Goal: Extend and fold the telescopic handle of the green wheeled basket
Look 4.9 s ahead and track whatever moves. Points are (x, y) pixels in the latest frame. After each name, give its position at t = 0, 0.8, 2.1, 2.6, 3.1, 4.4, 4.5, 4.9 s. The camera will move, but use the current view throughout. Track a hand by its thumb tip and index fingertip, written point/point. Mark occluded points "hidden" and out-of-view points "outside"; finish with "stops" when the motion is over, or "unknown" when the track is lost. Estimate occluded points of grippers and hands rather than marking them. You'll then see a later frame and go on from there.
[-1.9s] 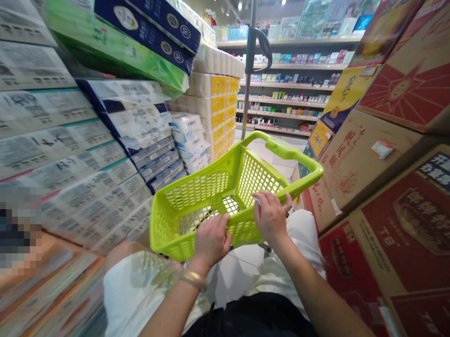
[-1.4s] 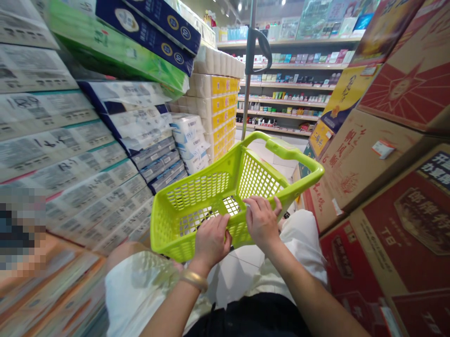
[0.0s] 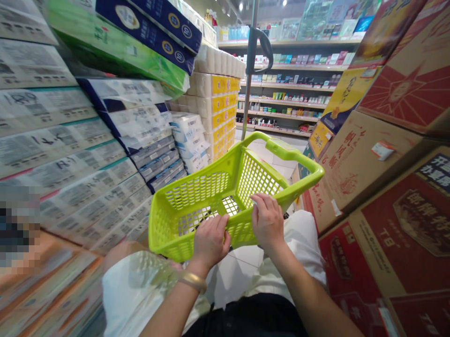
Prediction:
small white wipe: (255, 203) (247, 204) (256, 198) (261, 192) (267, 190) (257, 188) (265, 184) (258, 188)
left hand: (225, 231)/(229, 217) (225, 231)/(229, 218) (226, 229)/(228, 218) (222, 226)/(225, 216) (222, 227)/(224, 216) (216, 212)/(215, 207) stops
right hand: (256, 205)/(250, 197) (251, 207)/(242, 199) (258, 201)/(251, 195) (263, 196)/(256, 190) (269, 193)/(262, 187) (259, 190)/(251, 185) (267, 186)/(260, 180) (262, 190)/(254, 184)

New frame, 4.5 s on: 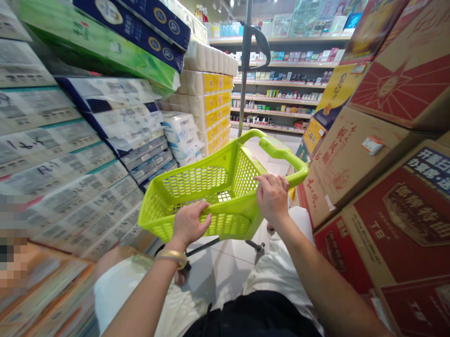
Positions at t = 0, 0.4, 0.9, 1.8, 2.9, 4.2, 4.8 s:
small white wipe: (258, 183) (252, 187) (265, 181) (256, 187) (274, 179) (256, 202) (259, 199)
left hand: (210, 214)/(209, 208) (209, 213)/(208, 208) (208, 213)/(206, 207) (207, 215)/(206, 209) (195, 202)/(197, 206) (247, 213)/(244, 201) (231, 208)/(232, 207)
right hand: (261, 185)/(254, 179) (255, 189)/(247, 184) (268, 183)/(259, 178) (260, 188)/(252, 183) (278, 181)/(270, 175) (262, 203)/(249, 195) (264, 198)/(251, 196)

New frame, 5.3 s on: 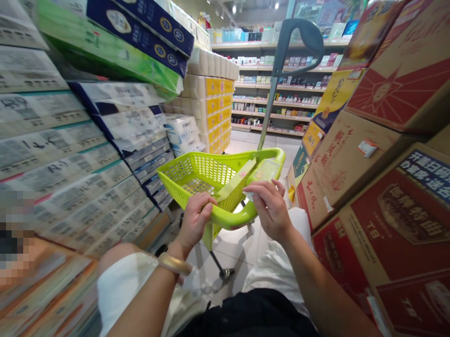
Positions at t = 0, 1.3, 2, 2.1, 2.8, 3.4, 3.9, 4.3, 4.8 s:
green wheeled shopping basket: (219, 183) (220, 180) (215, 175) (213, 175) stops
small white wipe: (250, 195) (254, 184) (223, 173) (215, 174) (230, 169) (241, 170) (240, 171) (240, 172) (230, 174)
left hand: (211, 203)/(215, 212) (239, 213)/(233, 204) (233, 199)/(217, 194) (232, 198)/(216, 194) (228, 198)/(211, 196) (221, 201)/(206, 196) (220, 204)/(205, 197) stops
right hand: (256, 196)/(243, 195) (260, 185)/(248, 179) (225, 171)/(217, 172) (218, 173)/(211, 175) (229, 166)/(223, 171) (242, 173)/(233, 165) (242, 174)/(232, 166) (243, 174)/(233, 165) (234, 177)/(223, 169)

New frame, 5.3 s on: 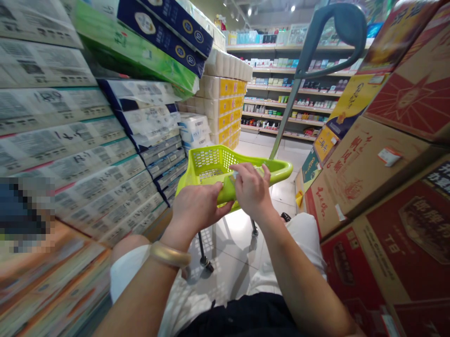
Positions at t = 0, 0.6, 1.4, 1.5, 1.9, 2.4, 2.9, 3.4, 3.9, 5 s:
small white wipe: (235, 174) (240, 176) (244, 180) (230, 187) (257, 184) (268, 178) (267, 172) (257, 169) (242, 169) (247, 167)
right hand: (239, 175)/(228, 168) (244, 179)/(233, 171) (248, 183)/(236, 175) (235, 190)/(224, 181) (259, 183)/(249, 174) (271, 180)/(262, 170) (270, 175)/(261, 167) (258, 171)/(247, 165) (245, 170)/(236, 167) (251, 168)/(241, 166)

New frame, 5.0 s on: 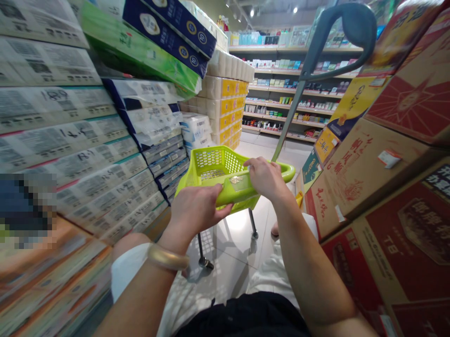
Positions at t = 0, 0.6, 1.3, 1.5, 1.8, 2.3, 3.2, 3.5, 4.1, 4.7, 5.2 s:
small white wipe: (248, 168) (255, 174) (245, 181) (240, 182) (253, 180) (251, 179) (244, 173) (224, 181) (228, 181) (228, 182) (225, 183)
right hand: (252, 168)/(242, 166) (257, 175)/(247, 168) (250, 184)/(238, 175) (246, 185)/(235, 177) (256, 182)/(245, 173) (254, 181)/(244, 173) (247, 175)/(236, 169) (228, 183)/(218, 176) (235, 181)/(225, 174) (233, 184)/(221, 176) (231, 185)/(219, 177)

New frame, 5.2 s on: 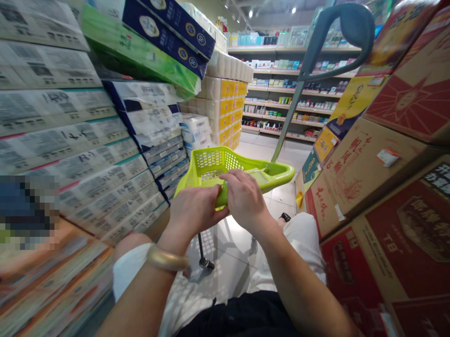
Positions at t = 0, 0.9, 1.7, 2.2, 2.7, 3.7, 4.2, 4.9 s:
green wheeled shopping basket: (226, 172) (227, 178) (227, 180) (226, 180) (226, 181) (226, 182) (225, 183) (220, 176)
small white wipe: (225, 183) (251, 177) (248, 179) (251, 180) (253, 177) (263, 178) (255, 181) (237, 183)
left hand: (230, 205)/(215, 199) (228, 205)/(214, 200) (221, 205)/(206, 200) (215, 202)/(198, 200) (211, 200)/(199, 197) (204, 196)/(194, 197) (199, 179)/(194, 173) (224, 182)/(221, 177)
right hand: (231, 185)/(219, 177) (254, 179)/(244, 170) (251, 183)/(240, 173) (256, 183)/(246, 172) (256, 179)/(247, 169) (266, 181)/(257, 171) (258, 186)/(249, 176) (241, 189)/(230, 179)

